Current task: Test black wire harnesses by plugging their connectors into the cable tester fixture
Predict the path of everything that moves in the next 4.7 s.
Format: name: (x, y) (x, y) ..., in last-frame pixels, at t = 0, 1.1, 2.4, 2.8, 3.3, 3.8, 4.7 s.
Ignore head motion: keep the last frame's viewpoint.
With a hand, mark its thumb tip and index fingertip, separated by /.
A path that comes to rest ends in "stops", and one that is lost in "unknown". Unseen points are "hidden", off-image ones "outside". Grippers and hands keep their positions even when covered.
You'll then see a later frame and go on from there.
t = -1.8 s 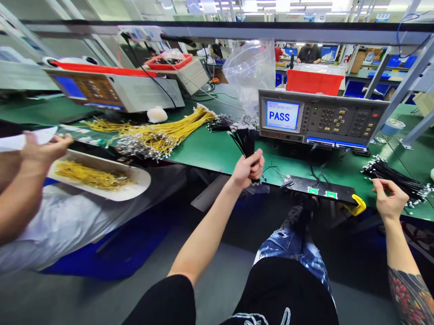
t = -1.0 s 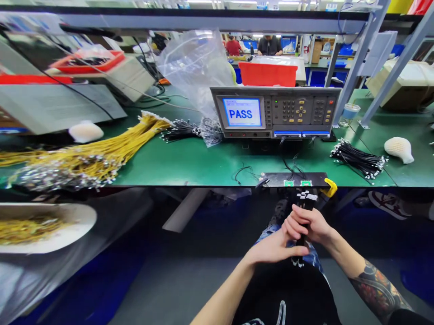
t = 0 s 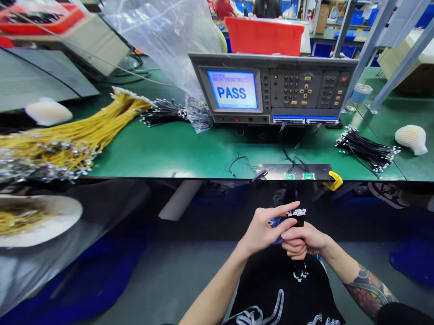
bundle of black wire harnesses: (298, 242) (297, 243) (290, 209) (290, 213) (288, 212) (288, 208) (265, 204)
left hand: (295, 221)/(299, 203) (313, 230)/(311, 259) (303, 205)/(305, 212) (298, 205)/(305, 208) (296, 202)/(303, 214) (298, 201)/(303, 216) (277, 199)/(279, 204)
right hand: (281, 238)/(302, 241) (283, 257)/(300, 254) (287, 225)/(294, 241) (284, 232)/(285, 243) (296, 237)/(290, 223) (299, 192)/(297, 196) (307, 179)/(302, 185)

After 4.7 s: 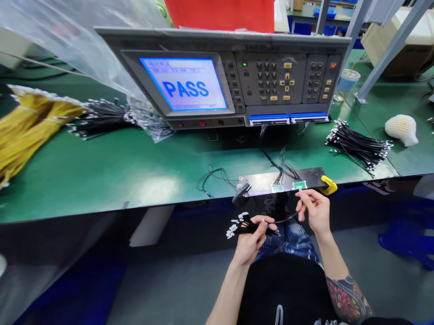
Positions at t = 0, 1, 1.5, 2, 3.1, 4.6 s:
bundle of black wire harnesses: (252, 227) (264, 207) (265, 208) (265, 207) (288, 238) (253, 228)
small bunch of black wire harnesses: (289, 218) (292, 214) (294, 216) (293, 216) (310, 240) (309, 223)
left hand: (267, 220)/(270, 222) (280, 194)/(281, 199) (279, 191)/(281, 198) (281, 192)/(282, 198) (303, 233)/(298, 251) (273, 217)/(275, 214)
right hand: (299, 192)/(294, 197) (302, 191)/(298, 196) (307, 199)/(303, 201) (305, 196)/(299, 199) (290, 227)/(286, 225) (308, 197)/(304, 198)

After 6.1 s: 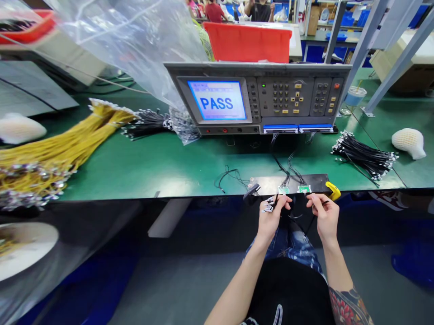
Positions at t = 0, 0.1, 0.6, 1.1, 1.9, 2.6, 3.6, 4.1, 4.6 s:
bundle of black wire harnesses: (275, 206) (276, 206) (276, 206) (273, 207) (286, 225) (256, 217) (272, 208) stops
small bunch of black wire harnesses: (313, 219) (314, 220) (315, 221) (312, 221) (305, 228) (311, 214) (314, 216) (321, 219) (316, 217)
left hand: (287, 195)/(290, 204) (287, 194)/(291, 204) (286, 194)/(290, 202) (287, 195)/(287, 204) (300, 220)/(296, 237) (275, 213)/(278, 211) (290, 195)/(292, 202) (288, 194)/(291, 201) (287, 197)/(289, 203)
right hand: (312, 194)/(306, 198) (313, 195)/(308, 199) (312, 199)/(307, 202) (307, 195)/(302, 199) (292, 212)/(291, 215) (304, 195)/(300, 200) (305, 193)/(301, 202) (312, 199)/(307, 204) (307, 195)/(301, 199)

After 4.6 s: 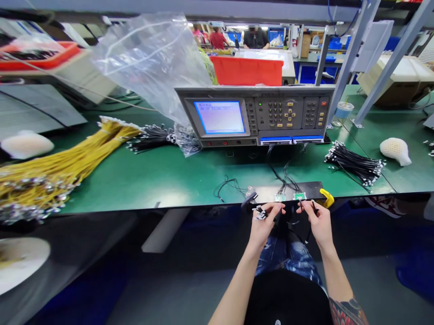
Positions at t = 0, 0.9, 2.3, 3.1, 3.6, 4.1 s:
bundle of black wire harnesses: (267, 214) (282, 230) (267, 223) (270, 213) (270, 214) hidden
small bunch of black wire harnesses: (311, 224) (300, 232) (310, 218) (314, 220) (316, 222) (312, 221)
left hand: (283, 204)/(285, 211) (303, 238)/(299, 243) (286, 211)/(288, 216) (284, 201)/(286, 207) (282, 200)/(285, 208) unknown
right hand: (302, 202)/(297, 207) (280, 227)/(278, 227) (299, 199)/(299, 206) (306, 202)/(303, 207) (309, 205)/(305, 210) (304, 202)/(299, 207)

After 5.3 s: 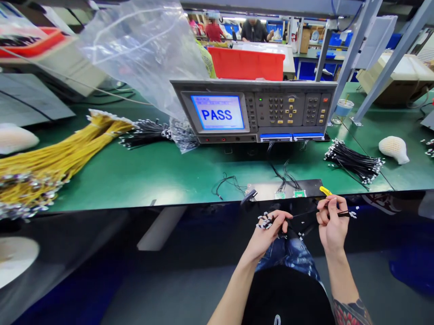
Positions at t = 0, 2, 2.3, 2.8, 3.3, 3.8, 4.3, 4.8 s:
bundle of black wire harnesses: (273, 224) (269, 214) (268, 219) (280, 226) (267, 222) (278, 229) (268, 232) (281, 232)
small bunch of black wire harnesses: (328, 218) (307, 218) (308, 223) (306, 222) (317, 216) (307, 220) (310, 217) (310, 222)
left hand: (288, 214)/(293, 219) (284, 199)/(285, 208) (285, 208)/(286, 218) (296, 220)/(296, 234) (282, 208)/(284, 216) (296, 225)/(294, 223) (285, 224)/(283, 231) (297, 226)/(295, 230)
right hand: (330, 198)/(324, 201) (299, 196)/(294, 204) (310, 199)/(307, 214) (290, 210)/(290, 214) (314, 198)/(312, 202) (298, 200)/(298, 204) (305, 197)/(306, 203) (301, 204)/(301, 207)

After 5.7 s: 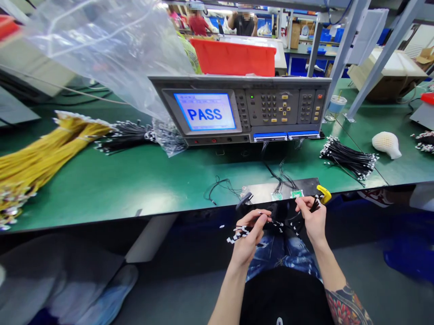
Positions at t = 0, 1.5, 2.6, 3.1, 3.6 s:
bundle of black wire harnesses: (250, 231) (266, 222) (269, 237) (250, 232) (264, 226)
small bunch of black wire harnesses: (304, 215) (300, 224) (311, 218) (303, 218) (304, 218)
left hand: (268, 214)/(269, 214) (286, 209)/(282, 226) (287, 224)/(291, 234) (268, 216)/(270, 219) (283, 209)/(286, 214)
right hand: (296, 198)/(296, 204) (297, 200)/(294, 214) (300, 201)/(300, 203) (297, 199)/(292, 202) (295, 197)/(294, 206)

